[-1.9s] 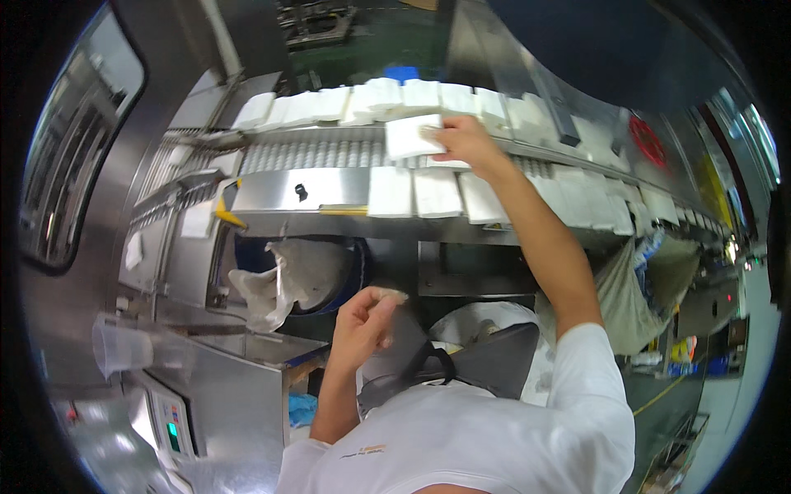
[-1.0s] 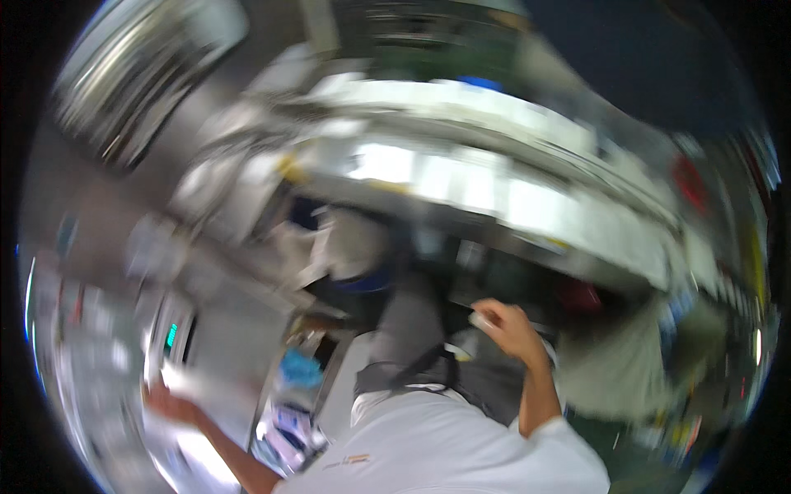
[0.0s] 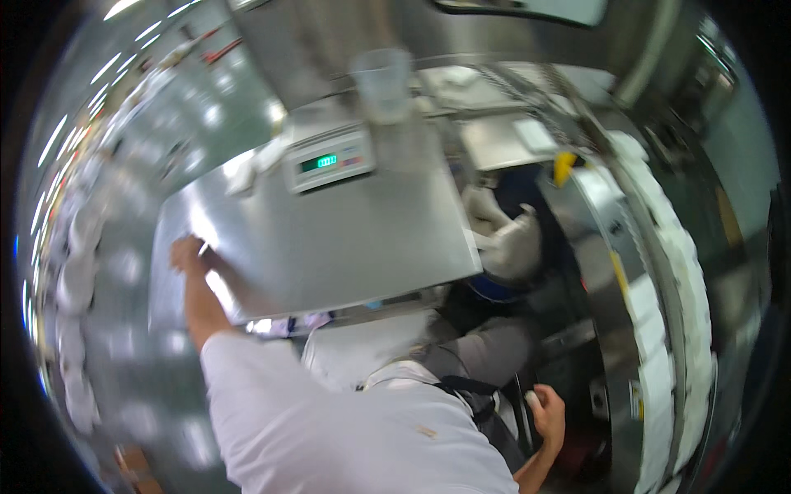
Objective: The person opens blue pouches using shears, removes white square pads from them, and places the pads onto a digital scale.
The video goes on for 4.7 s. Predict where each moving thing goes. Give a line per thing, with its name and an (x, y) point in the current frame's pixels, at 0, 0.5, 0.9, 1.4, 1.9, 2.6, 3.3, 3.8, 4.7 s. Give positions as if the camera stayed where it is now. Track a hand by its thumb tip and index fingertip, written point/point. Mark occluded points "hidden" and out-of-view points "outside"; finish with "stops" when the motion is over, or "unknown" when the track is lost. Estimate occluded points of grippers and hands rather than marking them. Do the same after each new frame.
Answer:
blue printed pouch: (242, 229) (364, 206) (536, 386) (545, 357) (554, 398) (582, 394) (613, 358) (587, 365) (569, 402)
red-handled shears: hidden hidden hidden hidden hidden hidden (538, 447) outside hidden
left hand: (201, 243)/(194, 247) (342, 233)/(329, 187) (509, 389)/(558, 374) (533, 395)/(543, 375) (529, 415)/(555, 389) (551, 414)/(577, 377) (590, 391)/(603, 357) (569, 394)/(587, 360) (557, 424)/(568, 403)
right hand: (532, 397)/(537, 390) (530, 372)/(529, 359) (543, 393)/(547, 386) (540, 396)/(544, 394) unknown

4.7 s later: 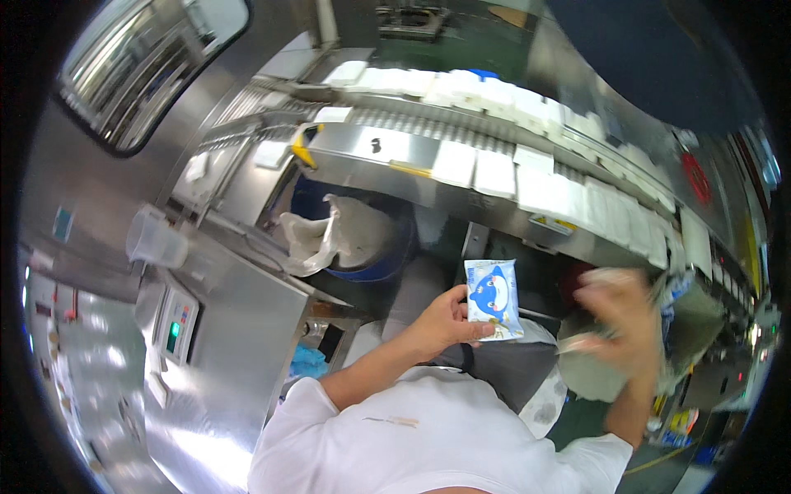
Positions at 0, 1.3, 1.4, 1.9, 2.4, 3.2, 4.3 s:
blue printed pouch: (492, 298) (491, 304) (492, 303) (493, 306) (483, 305) (484, 353) hidden
white square pad: hidden (499, 300) (503, 307) (515, 299) (530, 309) (553, 301) (532, 310)
left hand: (492, 328)/(491, 299) (484, 262)/(483, 262) (496, 278)/(493, 273) (484, 269)/(484, 270) (474, 260)/(473, 264) (532, 295)/(533, 305) (513, 319)/(520, 308)
right hand: (570, 347)/(585, 296) (524, 344)/(539, 323) (519, 330)/(537, 302) (532, 309)/(536, 299) (543, 318)/(549, 303) (574, 341)/(563, 323) (651, 310)/(646, 311)

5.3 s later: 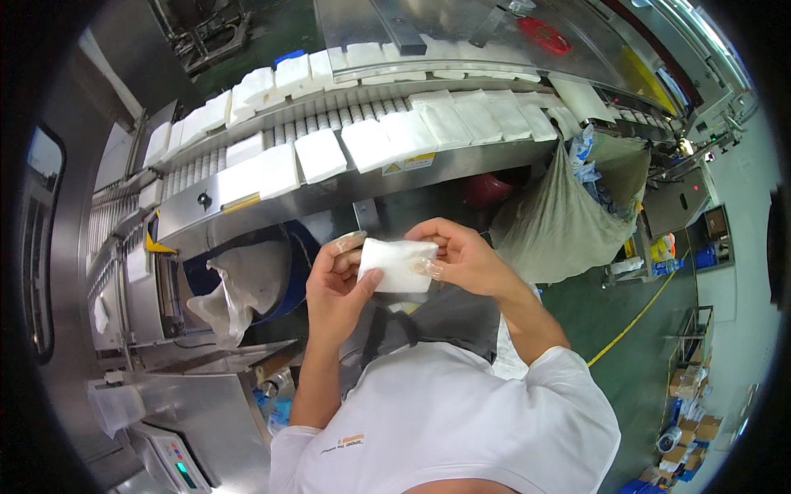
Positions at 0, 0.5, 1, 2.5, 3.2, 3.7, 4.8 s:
white square pad: (397, 266) (417, 39) hidden hidden hidden hidden hidden
white square pad: (100, 315) (100, 315) (100, 315) (110, 277) (344, 288) (416, 288) (446, 277)
left hand: (380, 275)/(362, 242) (345, 302)/(326, 271) (297, 354)/(273, 329) (109, 276)/(112, 278) (312, 278)/(356, 271) (395, 289)/(400, 273) (444, 295)/(414, 250)
right hand: (424, 268)/(411, 241) (428, 36)/(426, 30) (423, 45)/(423, 36) (448, 252)/(444, 242) (366, 279)/(357, 247) (434, 275)/(429, 260) (468, 290)/(489, 265)

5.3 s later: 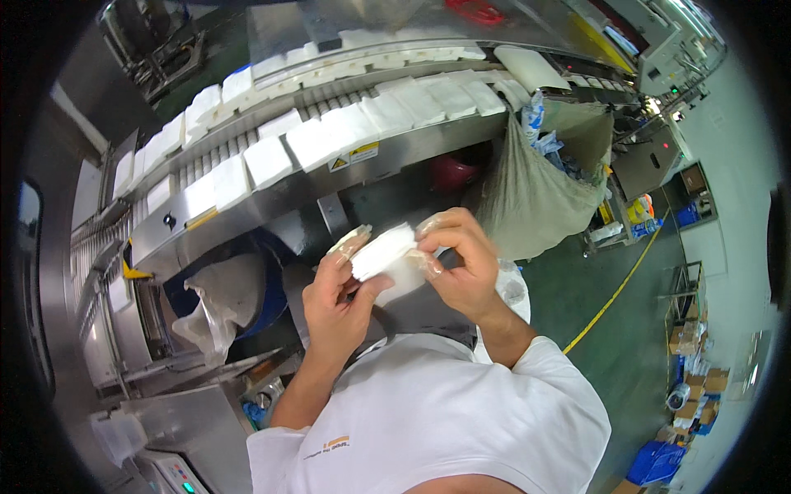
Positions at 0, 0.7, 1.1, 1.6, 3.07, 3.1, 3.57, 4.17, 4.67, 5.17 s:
white square pad: (383, 252) (386, 263) (374, 255) (372, 255) (212, 387) (195, 403) outside outside (173, 492) (163, 486)
left hand: (385, 278)/(359, 235) (388, 286)/(373, 251) (377, 286)/(343, 238) (370, 283)/(332, 233) (205, 407)/(177, 394) (191, 421)/(166, 412) outside outside outside outside
right hand: (416, 260)/(426, 240) (406, 256)/(399, 217) (387, 243)/(383, 228) (387, 247)/(381, 235) (313, 315)/(296, 301) (313, 314)/(297, 302) (297, 316)/(286, 312) (311, 300)/(303, 295) (326, 299)/(318, 294) (304, 313)/(293, 304)

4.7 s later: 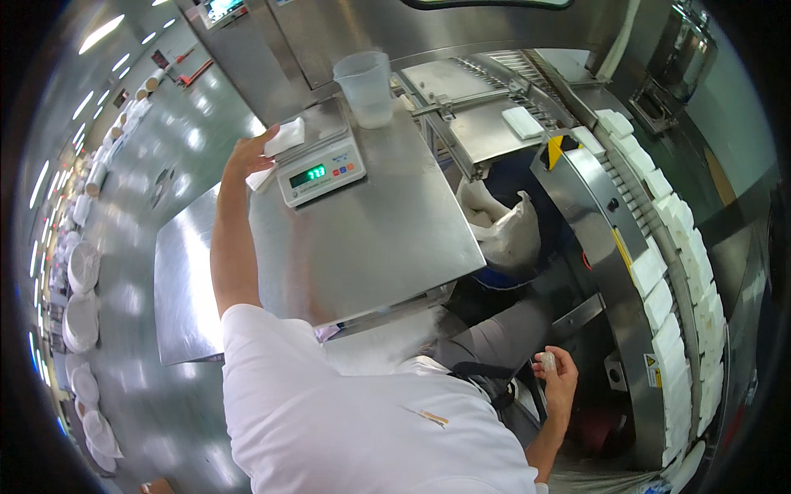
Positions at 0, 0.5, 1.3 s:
white square pad: (284, 137) (309, 134) (588, 375)
left hand: (276, 126)/(266, 141) (286, 142)/(289, 130) (586, 382)/(596, 351)
right hand: (547, 358)/(548, 349) (539, 342)/(544, 329) (580, 402)/(610, 387)

